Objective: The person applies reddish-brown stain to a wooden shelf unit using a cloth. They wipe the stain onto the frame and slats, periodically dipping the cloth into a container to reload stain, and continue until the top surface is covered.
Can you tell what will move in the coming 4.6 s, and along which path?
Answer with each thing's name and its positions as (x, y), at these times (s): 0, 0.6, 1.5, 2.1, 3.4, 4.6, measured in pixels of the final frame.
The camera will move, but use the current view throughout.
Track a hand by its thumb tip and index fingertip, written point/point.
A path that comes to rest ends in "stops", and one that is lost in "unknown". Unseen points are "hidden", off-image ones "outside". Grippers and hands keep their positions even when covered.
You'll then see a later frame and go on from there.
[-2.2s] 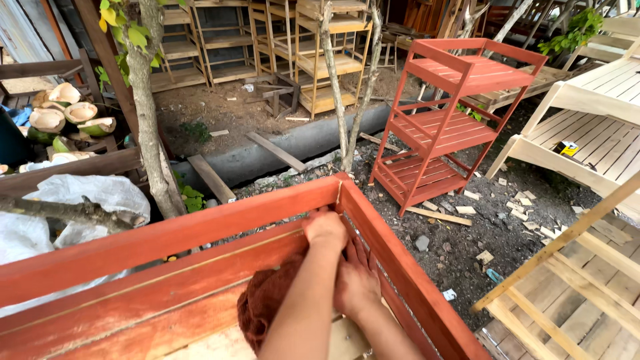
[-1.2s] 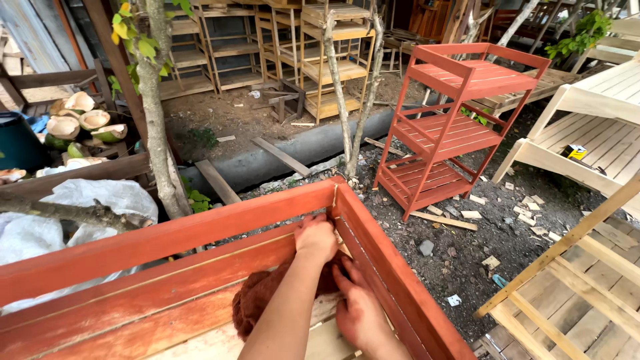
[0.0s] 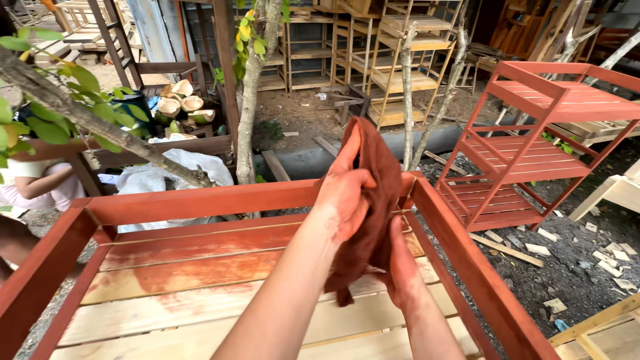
reddish-brown stain-soaked cloth: (368, 205) (355, 258) (336, 255) (332, 267) (381, 269) (373, 209)
left hand: (369, 185)/(364, 127) (324, 217)/(334, 224) (295, 224)/(335, 221) (295, 235)/(322, 232) (339, 228)/(364, 239) (327, 242)/(316, 223)
right hand: (397, 219)/(379, 221) (372, 223)/(352, 206) (377, 233)/(355, 241) (352, 226)/(344, 218) (410, 242)/(378, 227) (364, 215)/(374, 207)

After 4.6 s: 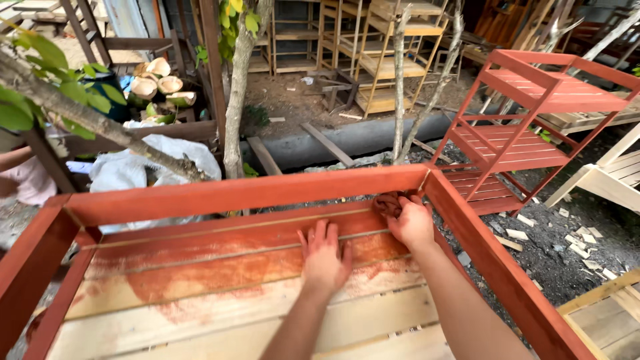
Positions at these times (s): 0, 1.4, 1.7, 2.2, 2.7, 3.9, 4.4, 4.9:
reddish-brown stain-soaked cloth: (392, 205) (399, 211) (274, 228) (206, 253) (375, 215) (391, 213) (126, 268) (277, 246)
left hand: (348, 243)/(334, 222) (319, 235)/(309, 217) (216, 250)/(205, 236) (162, 275)/(152, 260) (210, 264)/(202, 251) (208, 262)/(195, 254) (93, 338)/(59, 308) (101, 315)/(68, 284)
right hand: (383, 212)/(394, 203) (388, 218)/(391, 210) (281, 254)/(284, 237) (226, 257)/(211, 239) (370, 238)/(377, 211) (391, 223)/(397, 203) (126, 273)/(129, 247) (281, 257)/(269, 242)

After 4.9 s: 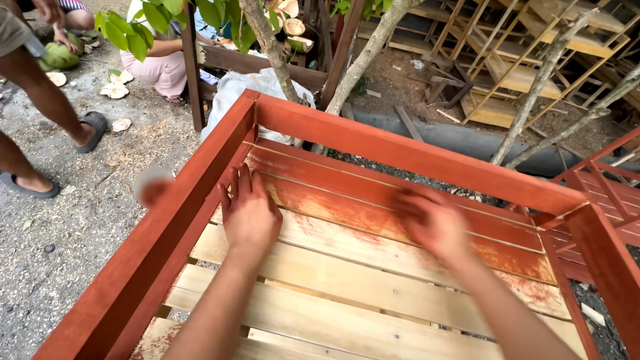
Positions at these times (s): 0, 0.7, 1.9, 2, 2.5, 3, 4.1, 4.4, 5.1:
reddish-brown stain-soaked cloth: (408, 208) (251, 155) (245, 157) (243, 163) (264, 172) (312, 175) (378, 221) (382, 224) (318, 223)
left hand: (266, 201)/(254, 169) (249, 194)/(230, 159) (240, 186)/(226, 158) (238, 179)/(230, 161) (249, 183)/(236, 160) (262, 192)/(253, 167) (347, 189)/(350, 208) (347, 180)/(348, 200) (249, 198)/(233, 176)
right hand: (408, 219)/(402, 203) (253, 165)/(252, 144) (237, 156)/(240, 147) (248, 172)/(245, 151) (281, 176)/(275, 153) (315, 190)/(308, 167) (405, 199)/(395, 185) (422, 200)/(411, 199) (278, 179)/(262, 153)

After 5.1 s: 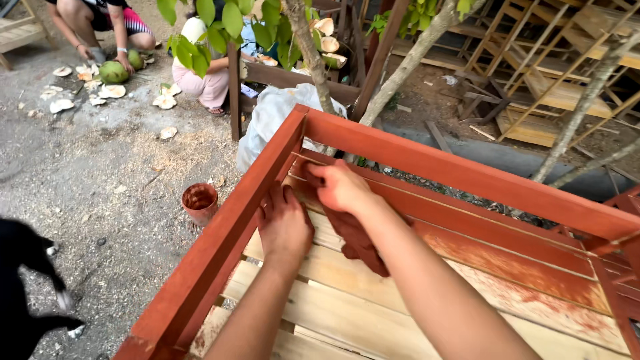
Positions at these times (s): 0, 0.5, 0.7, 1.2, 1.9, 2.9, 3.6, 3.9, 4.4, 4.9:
reddish-brown stain-soaked cloth: (358, 236) (346, 214) (350, 223) (350, 224) (337, 211) (451, 254) (525, 310) (522, 301) (513, 308) (519, 318)
left hand: (297, 208)/(284, 187) (295, 202)/(281, 174) (294, 201)/(280, 176) (289, 204)/(270, 176) (289, 205)/(268, 175) (349, 224)/(337, 194) (497, 251)/(491, 225) (492, 245)/(483, 217) (495, 248)/(484, 218) (497, 249)/(485, 220)
right hand: (322, 191)/(308, 166) (302, 176)/(290, 164) (309, 183)/(292, 170) (301, 192)/(286, 176) (300, 165)/(296, 155) (497, 209)/(495, 195) (542, 273)/(530, 246) (545, 262)/(538, 245) (528, 264)/(522, 244) (534, 261)/(525, 239)

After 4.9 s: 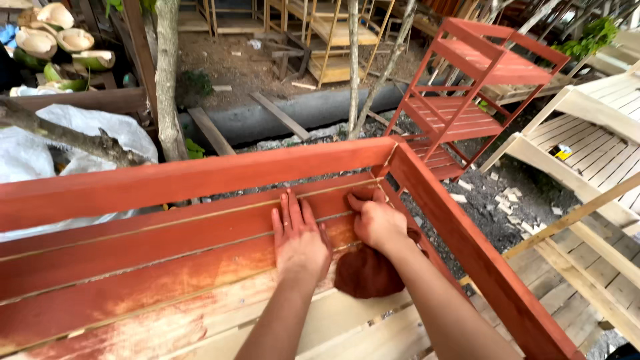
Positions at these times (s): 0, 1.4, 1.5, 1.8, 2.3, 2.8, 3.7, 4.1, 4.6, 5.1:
reddish-brown stain-soaked cloth: (368, 270) (370, 265) (365, 250) (363, 251) (370, 257) (368, 255) (379, 260) (389, 277) (381, 268) (384, 250)
right hand: (357, 210)/(344, 191) (368, 206)/(353, 189) (369, 208)/(358, 196) (370, 210)/(358, 194) (371, 209)/(357, 189) (366, 207)/(352, 186) (387, 208)/(387, 187) (408, 230)/(411, 210) (384, 194)/(386, 180) (379, 194)/(380, 188)

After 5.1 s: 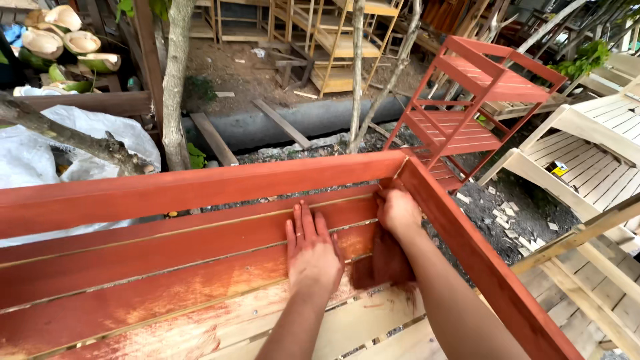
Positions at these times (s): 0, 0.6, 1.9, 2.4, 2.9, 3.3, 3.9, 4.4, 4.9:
reddish-brown stain-soaked cloth: (384, 260) (393, 270) (377, 263) (386, 275) (380, 270) (374, 271) (367, 277) (376, 265) (355, 268)
left hand: (333, 233)/(313, 209) (334, 236)/(315, 210) (331, 238)/(325, 211) (329, 237)/(323, 209) (329, 237)/(317, 209) (327, 240)/(315, 211) (326, 245)/(305, 206) (307, 249)/(294, 212) (152, 335)/(100, 305)
right hand: (381, 205)/(381, 200) (387, 208)/(385, 201) (378, 212)/(375, 206) (378, 211)/(373, 203) (374, 209)/(371, 201) (372, 214)/(370, 211) (346, 218)/(342, 210) (364, 240)/(388, 198) (360, 239)/(374, 203)

